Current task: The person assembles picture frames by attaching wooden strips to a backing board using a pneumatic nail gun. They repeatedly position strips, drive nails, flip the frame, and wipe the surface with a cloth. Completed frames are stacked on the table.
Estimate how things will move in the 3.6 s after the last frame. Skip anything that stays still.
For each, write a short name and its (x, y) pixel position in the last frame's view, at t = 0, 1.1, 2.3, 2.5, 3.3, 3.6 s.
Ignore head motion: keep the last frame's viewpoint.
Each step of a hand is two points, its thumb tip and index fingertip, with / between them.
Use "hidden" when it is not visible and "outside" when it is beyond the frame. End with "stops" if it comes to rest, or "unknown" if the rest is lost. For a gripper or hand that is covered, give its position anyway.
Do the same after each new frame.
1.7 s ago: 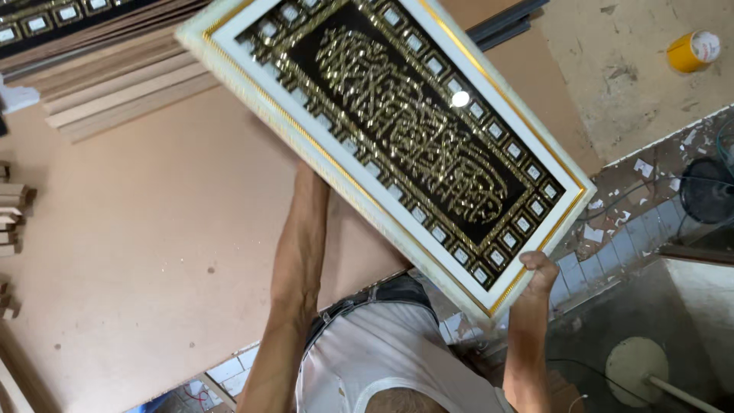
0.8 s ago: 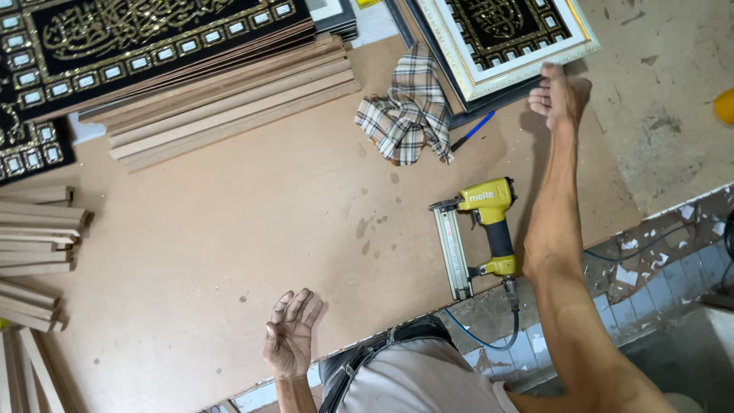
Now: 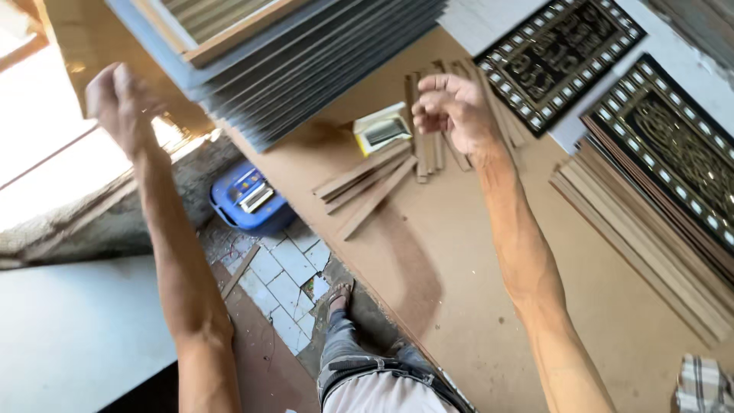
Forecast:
dark-edged picture frame with glass: (218, 9) (362, 70) (474, 301) (477, 301) (491, 316) (506, 326)
plaid cloth: (702, 387) (702, 387) (665, 398) (659, 400) (534, 375) (455, 312)
left hand: (114, 51)/(118, 50) (253, 89)/(269, 68) (405, 225)/(398, 211) (421, 225)/(405, 206) (441, 219)/(438, 196) (435, 224)/(430, 205)
right hand: (428, 100)/(425, 89) (551, 139)/(525, 100) unknown

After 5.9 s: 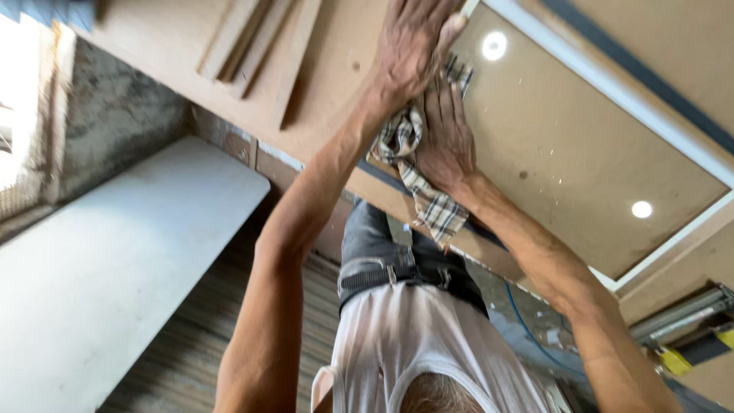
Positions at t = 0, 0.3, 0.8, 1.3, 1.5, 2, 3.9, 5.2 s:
dark-edged picture frame with glass: (568, 143) (561, 150) (559, 148) (556, 156) (526, 152) (522, 152) (556, 168) (556, 168)
plaid cloth: (422, 161) (454, 113) (573, 200) (401, 134) (445, 155) (546, 228) outside outside
left hand: (458, 24)/outside (456, 14)/outside (452, 3)/outside (439, 7)/outside (445, 9)/outside (436, 20)/outside outside unknown
right hand: (402, 138)/(429, 86) (459, 72)/(485, 13) (561, 184)/(616, 137) (382, 126)/(427, 68) (436, 160)/(497, 119) (562, 217)/(621, 218) outside outside

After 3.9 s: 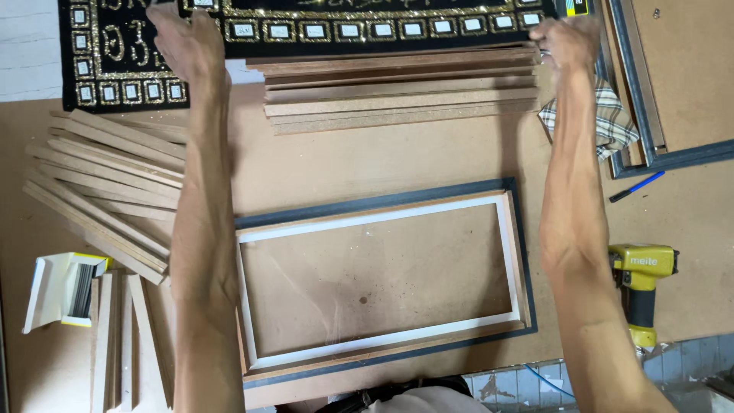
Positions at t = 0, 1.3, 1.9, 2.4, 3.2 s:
dark-edged picture frame with glass: (376, 281) (376, 281) (376, 281) (376, 281) (364, 272)
black and gold calligraphy board with brown back: (373, 11) (384, 99) (398, 97) (385, 179) (362, 266)
left hand: outside (117, 4)/outside (144, 51)/(164, 79) (241, 225)/(245, 199) (241, 326)/(226, 313)
right hand: (529, 21)/(543, 20) (602, 27)/(536, 69) (670, 3)/(556, 31) (538, 172)/(530, 166) (508, 276)/(521, 246)

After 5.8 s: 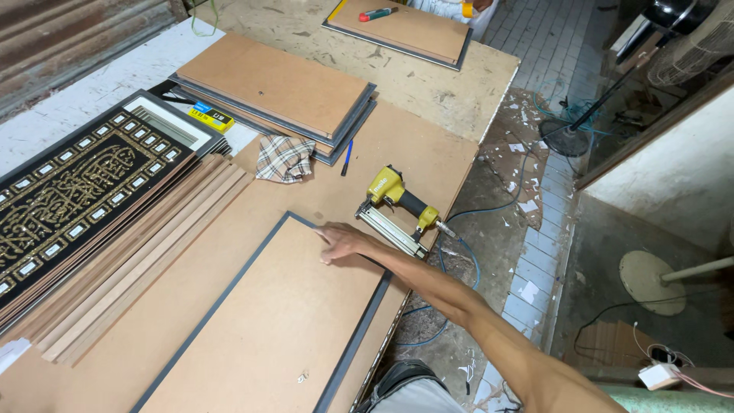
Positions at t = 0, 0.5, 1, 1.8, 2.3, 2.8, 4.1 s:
dark-edged picture frame with glass: (264, 338) (263, 339) (259, 372) (259, 361) (257, 364) (255, 363) (261, 368)
black and gold calligraphy board with brown back: (264, 338) (263, 339) (259, 373) (260, 361) (259, 364) (255, 364) (261, 367)
right hand: (326, 263)/(316, 228) (306, 253)/(285, 222) (302, 254)/(298, 234) (368, 336)/(348, 310) (352, 358)/(335, 339) (388, 294)/(381, 267) (300, 253)/(289, 224)

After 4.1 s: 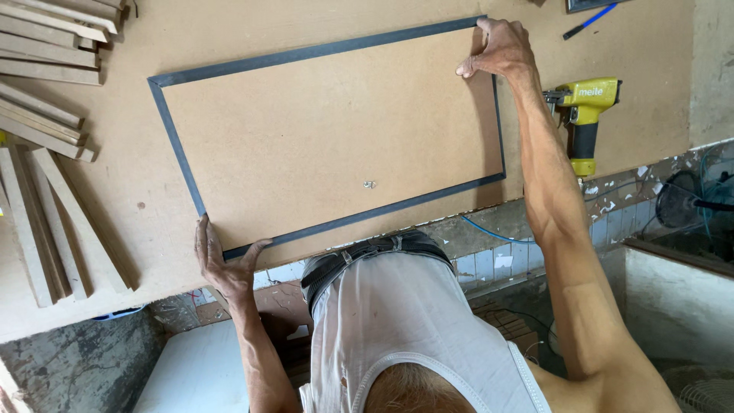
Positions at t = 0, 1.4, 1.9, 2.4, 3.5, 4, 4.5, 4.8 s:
yellow pneumatic nail gun: hidden (567, 161) (540, 192) (548, 164) (565, 97) (527, 74) (529, 60) (527, 59)
right hand: (453, 71)/(473, 28) (572, 190)/(566, 159) (554, 212)/(547, 176) (561, 186)/(562, 154) (567, 130)/(562, 111) (526, 93)/(517, 74) (528, 82)/(520, 65) (521, 84)/(519, 66)

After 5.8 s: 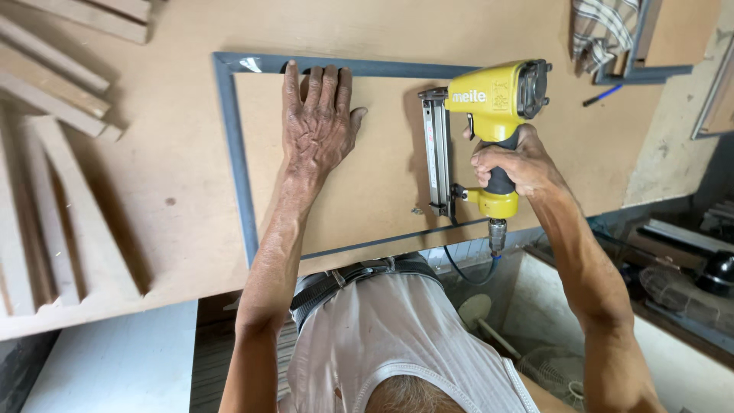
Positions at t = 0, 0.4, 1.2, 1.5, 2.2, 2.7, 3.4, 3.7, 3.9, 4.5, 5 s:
yellow pneumatic nail gun: (484, 128) (401, 105) (342, 118) (341, 115) (344, 198) (335, 194) (391, 244) (394, 250) (419, 249) (441, 258) (467, 257)
left hand: (363, 109)/(340, 69) (339, 119)/(292, 60) (296, 165)/(259, 137) (299, 161)/(263, 134) (299, 220)/(272, 206) (297, 216)/(272, 201) (300, 237)/(297, 214) (298, 236)/(299, 214) (301, 231)/(296, 212) (361, 229)/(378, 209) (374, 230)/(379, 202)
right hand: (477, 160)/(471, 135) (397, 138)/(387, 114) (354, 162)/(334, 132) (357, 157)/(337, 129) (360, 233)/(339, 204) (358, 233)/(337, 208) (399, 278)/(399, 268) (401, 282)/(400, 272) (421, 281)/(422, 271) (436, 290)/(439, 284) (458, 287)/(456, 270)

